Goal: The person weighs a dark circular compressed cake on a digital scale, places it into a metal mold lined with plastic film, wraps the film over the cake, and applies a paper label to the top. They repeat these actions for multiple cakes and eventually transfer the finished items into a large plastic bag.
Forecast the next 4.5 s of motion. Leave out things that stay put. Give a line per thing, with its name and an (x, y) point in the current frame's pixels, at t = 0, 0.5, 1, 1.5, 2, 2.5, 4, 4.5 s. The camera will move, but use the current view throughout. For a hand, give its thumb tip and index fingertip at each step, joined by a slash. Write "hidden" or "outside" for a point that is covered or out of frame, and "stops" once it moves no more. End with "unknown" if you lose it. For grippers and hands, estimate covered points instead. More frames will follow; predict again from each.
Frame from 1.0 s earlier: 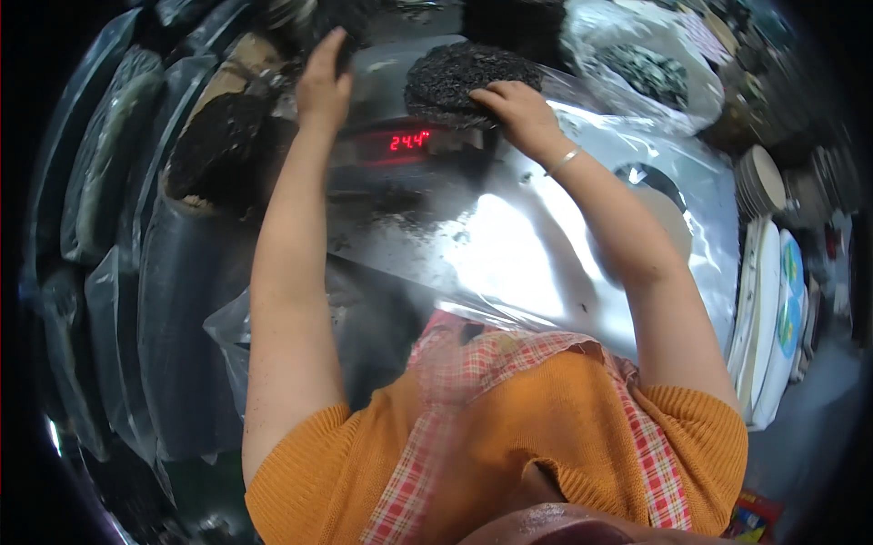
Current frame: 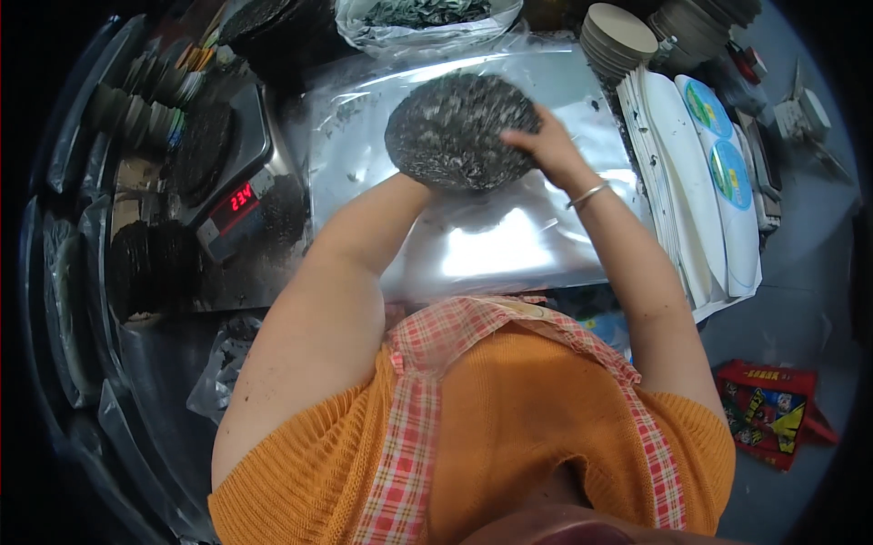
dark round compressed cake: (462, 131) (460, 134) (454, 140) (441, 160) (449, 158) (453, 171) (447, 162) (445, 163)
clear plastic film sheet: (471, 177) (471, 177) (468, 164) (446, 134) (457, 168) (471, 205) (453, 167) (457, 170)
left hand: (492, 147)/(497, 113) (492, 180)/(499, 121) (507, 242)/(523, 217) (442, 175)/(435, 148) (440, 152)/(445, 137) (457, 178)/(458, 153) (447, 163)/(451, 138) (393, 137)/(392, 125)
right hand: (507, 131)/(513, 105) (505, 140)/(508, 113) (508, 190)/(536, 121) (472, 146)/(483, 113) (448, 151)/(455, 132) (427, 29)/(431, 20) (613, 176)/(609, 153) (416, 184)/(408, 141)

